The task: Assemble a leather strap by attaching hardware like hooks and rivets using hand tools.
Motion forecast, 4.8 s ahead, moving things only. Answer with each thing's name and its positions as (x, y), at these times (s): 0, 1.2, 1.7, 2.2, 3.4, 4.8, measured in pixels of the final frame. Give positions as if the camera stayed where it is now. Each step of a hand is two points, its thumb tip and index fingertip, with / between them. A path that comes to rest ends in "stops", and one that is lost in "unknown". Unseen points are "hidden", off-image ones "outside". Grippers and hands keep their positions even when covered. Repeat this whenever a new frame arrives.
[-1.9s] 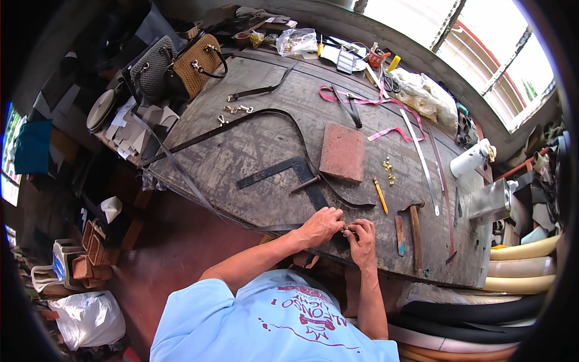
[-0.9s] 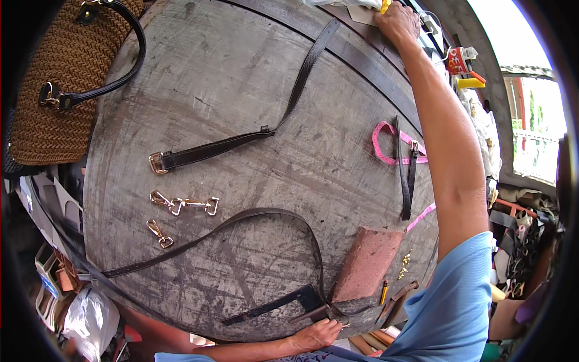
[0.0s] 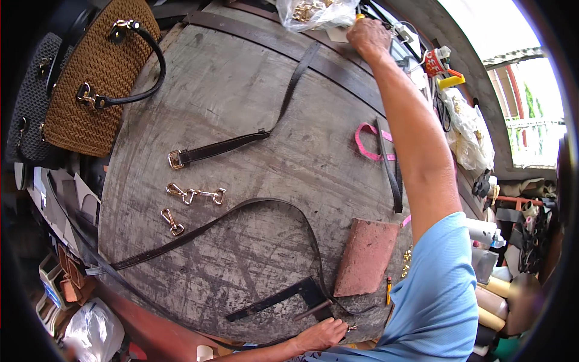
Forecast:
long black leather strap: (161, 310) (251, 303) (272, 310) (268, 309) (274, 309) (275, 311)
metal swivel snap hook: (351, 329) (379, 272) (385, 277) (376, 281) (373, 285) (376, 286)
yellow-handled screwdriver: (360, 18) (425, 358) (430, 357) (428, 358) outside (420, 302)
left hand: (338, 337)/(342, 330) (384, 270)/(387, 262) (369, 281)/(374, 275) (368, 280)/(371, 271) (369, 281)/(374, 277) (379, 279)/(383, 272)
right hand: (354, 27)/(363, 28) (433, 330)/(433, 323) (417, 321)/(423, 312) (415, 322)/(421, 314) (426, 317)/(433, 312) (395, 304)/(416, 290)

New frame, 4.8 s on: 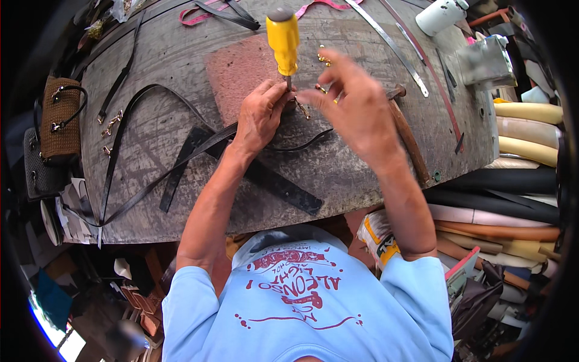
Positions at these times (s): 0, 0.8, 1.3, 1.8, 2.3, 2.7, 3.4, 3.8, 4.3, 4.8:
yellow-handled screwdriver: (285, 52) (284, 52) (304, 55) (291, 58) (294, 59) (289, 57) (292, 54) (295, 53) (301, 57) (219, 36)
wooden-handled claw hammer: (405, 131) (405, 131) (420, 99) (366, 77) (364, 65) (365, 53) (362, 40) (358, 39) (355, 39) (402, 114)
left hand: (293, 97)/(293, 88) (292, 96)/(294, 88) (297, 95)/(297, 88) (293, 95)/(295, 88) (292, 94)/(293, 87) (292, 93)/(292, 86) (295, 94)/(295, 86) (297, 94)/(296, 85) (293, 93)/(293, 87) (268, 70)/(273, 77)
right hand: (302, 99)/(319, 65) (362, 103)/(366, 86) (422, 117)/(425, 94) (389, 115)/(380, 61) (389, 104)/(375, 53) (393, 95)/(377, 35) (394, 93)/(376, 38) (415, 66)/(409, 10) (397, 90)/(376, 36) (380, 108)/(386, 88)

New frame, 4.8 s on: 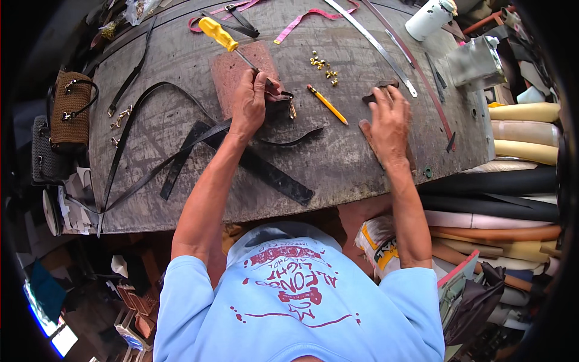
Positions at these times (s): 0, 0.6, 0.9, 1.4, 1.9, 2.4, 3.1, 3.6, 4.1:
long black leather strap: (166, 162) (167, 156) (168, 156) (169, 159) (175, 160) (179, 158) (186, 153) stops
metal swivel snap hook: (291, 108) (297, 106) (298, 117) (297, 139) (297, 140) hidden hidden (269, 134) (271, 135)
yellow-handled screwdriver: (226, 41) (239, 44) stops
left hand: (268, 72)/(272, 79) (290, 94)/(294, 80) (293, 110)/(295, 101) (283, 125)/(288, 115) (291, 132)/(294, 122) (293, 149)/(292, 136) (287, 145)/(284, 139) (292, 149)/(289, 141) (293, 145)/(291, 138)
right hand: (370, 107)/(375, 88) (301, 112)/(304, 89) (301, 121)/(307, 95) (302, 125)/(297, 113) (307, 124)/(307, 117) (303, 145)/(304, 138) (293, 160)/(295, 151) (300, 153)/(303, 147) (300, 152)/(304, 146)

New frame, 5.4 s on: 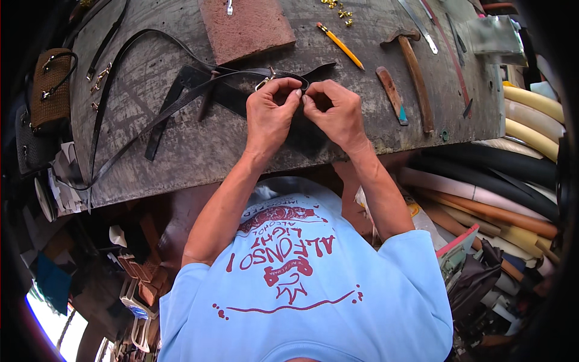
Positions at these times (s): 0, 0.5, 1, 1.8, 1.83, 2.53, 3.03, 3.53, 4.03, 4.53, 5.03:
long black leather strap: (179, 104) (176, 100) (173, 102) (175, 99) (175, 101) (169, 107) (171, 103) (167, 100) (164, 113) (167, 114) (167, 129)
metal swivel snap hook: (265, 81) (262, 72) (265, 67) (259, 80) (260, 81) (261, 81) (257, 80) (256, 80) (254, 91) (273, 104) (284, 106)
small brass rivet piece: (303, 96) hidden hidden hidden hidden (380, 60) stops
small brass rivet post: hidden hidden hidden (345, 19) (345, 19) (303, 93) (301, 92) (300, 101) (312, 106) hidden hidden
left hand: (297, 90)/(297, 84) (300, 86)/(296, 85) (297, 82)/(298, 86) (309, 92)/(303, 91) (307, 91)/(302, 90) (303, 92)/(304, 92) (301, 96)/(301, 92) (289, 108)/(300, 96) (303, 110)/(309, 94) (264, 115)/(273, 83) (261, 111)/(276, 97)
right hand: (308, 98)/(311, 90) (304, 92)/(306, 85) (382, 60)/(385, 58) (348, 29)/(349, 25) (348, 29)/(349, 25) (312, 91)/(310, 87) (309, 88)/(309, 83) (307, 104)/(309, 92) (320, 106)/(316, 92) (331, 106)/(330, 94) (330, 100)/(330, 93)

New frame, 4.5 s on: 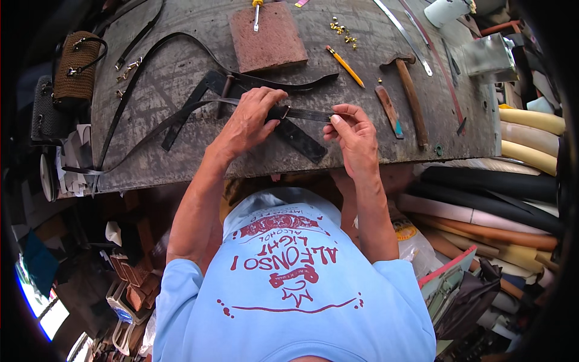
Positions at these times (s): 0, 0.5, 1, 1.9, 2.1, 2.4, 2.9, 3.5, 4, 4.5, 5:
long black leather strap: (191, 109) (189, 122) (185, 123) (187, 149) (189, 153) (190, 164) (194, 142) (196, 139) (206, 123) (208, 124) (210, 126)
metal swivel snap hook: (285, 113) (295, 115) (301, 127) (311, 133) (309, 142) (303, 166) (306, 151) (303, 144) (301, 147) (307, 145) (310, 159)
left hand: (275, 123)/(286, 94) (274, 118)/(288, 106) (279, 126)/(295, 113) (299, 129)/(300, 122) (298, 142)/(301, 135) (293, 160)/(293, 155) (303, 129)/(304, 127) (299, 130)/(301, 124) (287, 156)/(298, 140) (287, 166)/(303, 146) (287, 169)/(302, 148)
right hand: (335, 118)/(335, 108) (334, 113)/(334, 107) (315, 112)/(314, 109) (305, 140)/(311, 121) (305, 148)/(313, 136) (307, 171)/(313, 163) (309, 162)/(311, 150) (306, 159)/(307, 145) (305, 160)/(306, 145) (308, 172)/(308, 152) (374, 91)/(374, 82)

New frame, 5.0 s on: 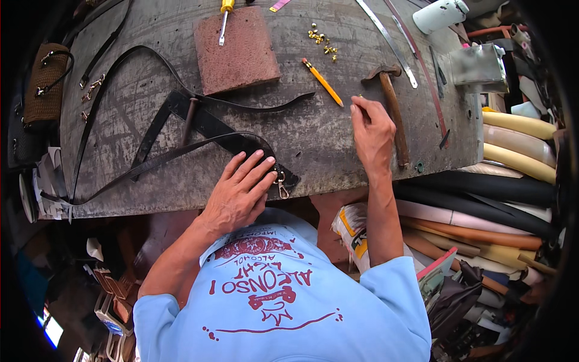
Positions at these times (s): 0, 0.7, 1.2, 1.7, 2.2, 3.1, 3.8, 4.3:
long black leather strap: (176, 153) (173, 156) (166, 157) (164, 156) (169, 155) (171, 151) (153, 163) (152, 163)
small brass rivet cap: hidden (322, 43) (301, 96) (276, 167) stops
left hand: (260, 195)/(275, 173) (264, 197)/(276, 176) (269, 198)/(280, 174) (273, 197)/(283, 177) (272, 197)/(284, 175) (271, 196)/(284, 172) (274, 194)/(280, 175) (280, 193)/(285, 175)
right hand: (355, 108)/(356, 98) (327, 45)/(328, 40) (311, 74)/(313, 71) (291, 168)/(288, 164) (286, 163)/(291, 157) (309, 167)/(308, 163) (327, 99)/(328, 93) (305, 75)/(306, 67)

